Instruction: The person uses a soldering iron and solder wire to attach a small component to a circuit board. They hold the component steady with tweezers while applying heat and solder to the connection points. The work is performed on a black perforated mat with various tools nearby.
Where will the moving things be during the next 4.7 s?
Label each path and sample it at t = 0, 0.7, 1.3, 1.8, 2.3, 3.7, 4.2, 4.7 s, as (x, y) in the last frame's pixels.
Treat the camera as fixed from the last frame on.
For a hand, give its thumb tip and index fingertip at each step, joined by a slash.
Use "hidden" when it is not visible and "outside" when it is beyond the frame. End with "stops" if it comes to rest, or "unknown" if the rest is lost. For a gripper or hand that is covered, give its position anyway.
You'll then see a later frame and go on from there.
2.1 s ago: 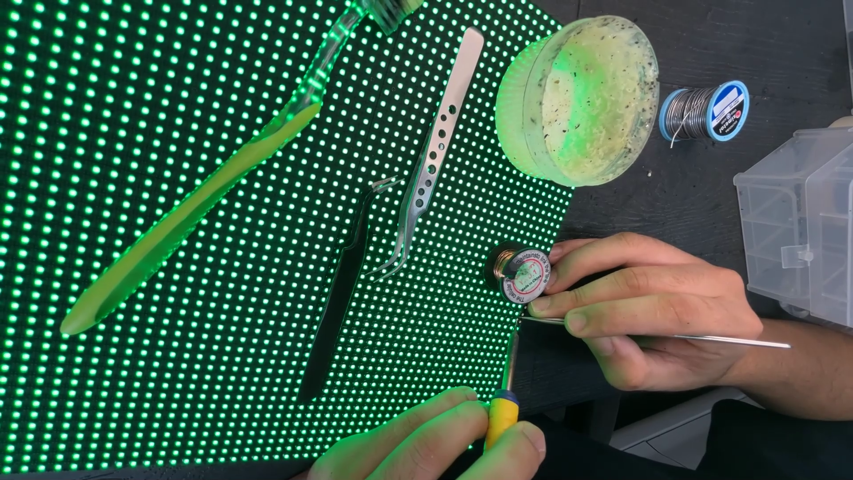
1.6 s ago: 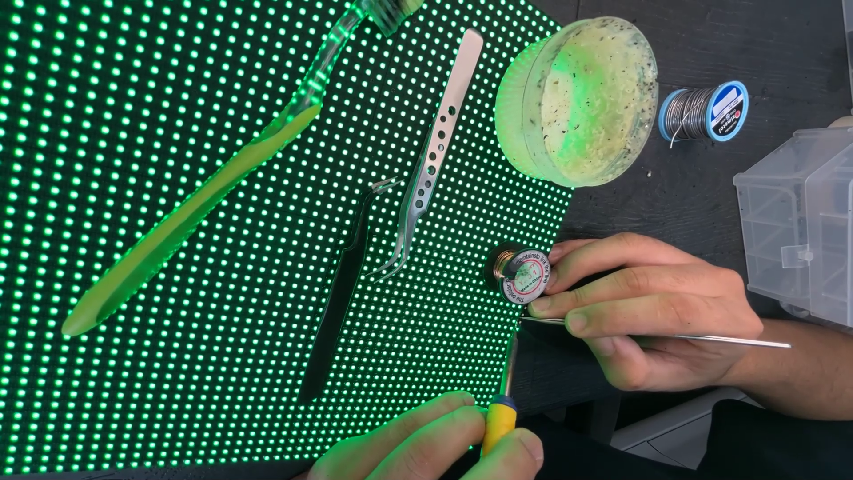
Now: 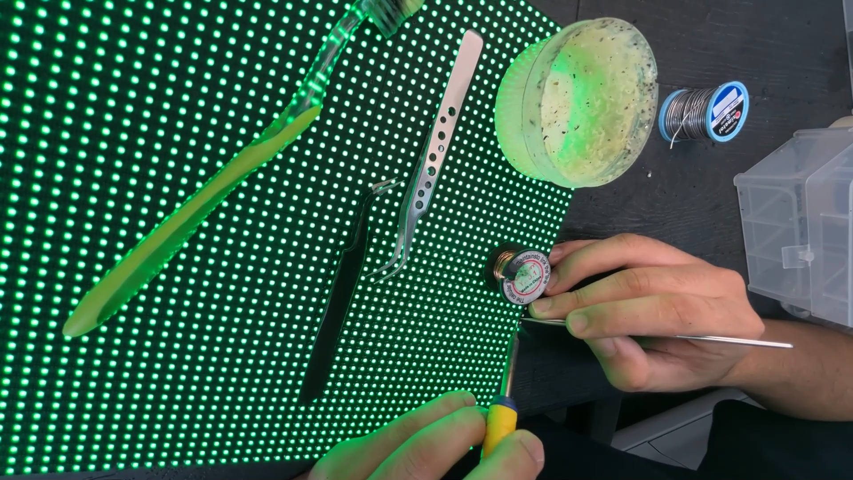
soldering iron with blue and yellow handle: (500, 421) (502, 417) (504, 418) (528, 426) stops
straight silver tweezers: (664, 336) (662, 336) (663, 337) (685, 340) (696, 340) stops
left hand: (511, 422)/(537, 435) (503, 413)/(539, 432) (506, 411)/(541, 432) (532, 423)/(560, 437) (533, 416)/(572, 438) (528, 423)/(569, 438) stops
right hand: (599, 337)/(576, 326) (599, 337)/(576, 329) (599, 338)/(576, 326) (620, 343)/(589, 332) (629, 342)/(600, 331) stops

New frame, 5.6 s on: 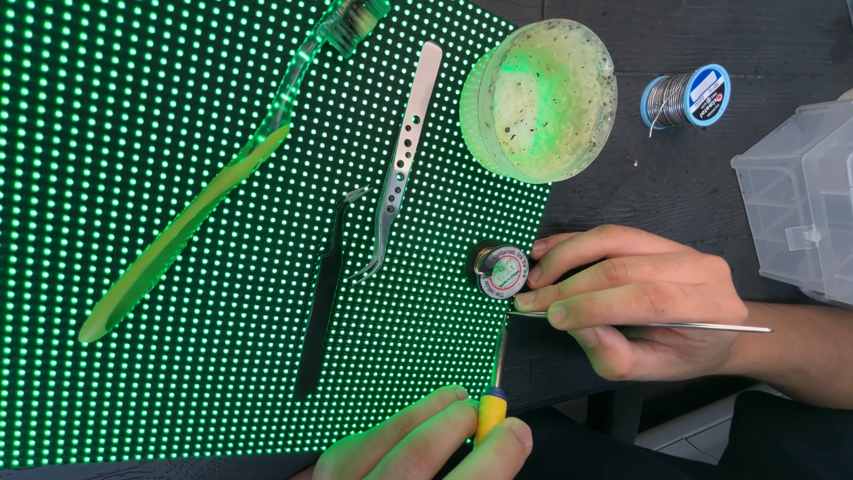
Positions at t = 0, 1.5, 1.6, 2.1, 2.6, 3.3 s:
soldering iron with blue and yellow handle: (492, 412) (484, 420) (485, 419) (485, 420) (492, 450) outside
straight silver tweezers: (645, 324) (643, 324) (643, 324) (645, 326) (667, 349) hidden
left hand: (493, 408)/(522, 426) (490, 419)/(519, 439) (488, 416)/(518, 437) (485, 421)/(522, 438) outside/(515, 469) outside
right hand: (581, 331)/(554, 320) (578, 327)/(552, 320) (578, 328)/(552, 319) (581, 327)/(555, 321) (586, 345)/(572, 341) outside/(778, 154)

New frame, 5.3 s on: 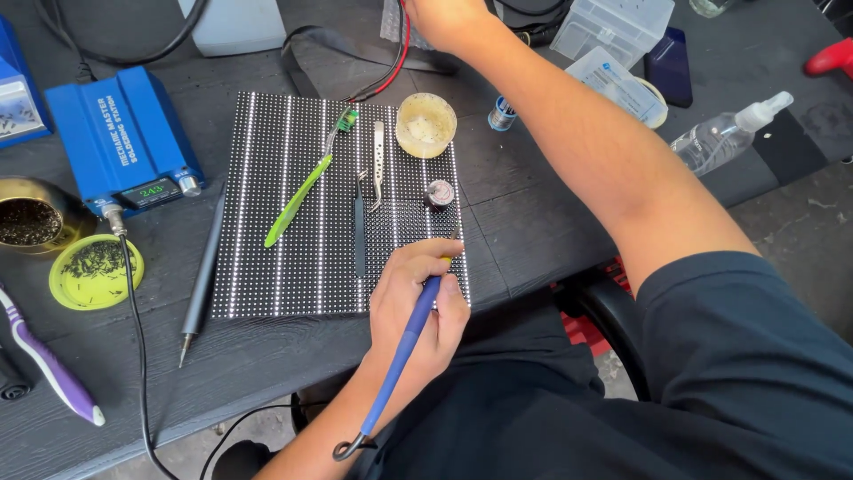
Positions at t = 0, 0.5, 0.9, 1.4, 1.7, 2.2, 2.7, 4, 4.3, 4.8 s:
soldering iron with blue and yellow handle: (426, 296) (432, 289) (428, 280) (445, 226) (440, 237) (445, 245) (448, 239) (451, 246) (453, 253) (452, 253)
straight silver tweezers: hidden hidden hidden (537, 135) (511, 164) (490, 174) stops
left hand: (451, 276)/(446, 268) (455, 273)/(449, 265) (444, 271)/(439, 263) (449, 244)/(439, 263) (439, 246)/(456, 235) (452, 251)/(456, 236) (457, 244)/(460, 231) (458, 253)/(463, 235) (460, 258)/(464, 244) (458, 257)/(462, 245)

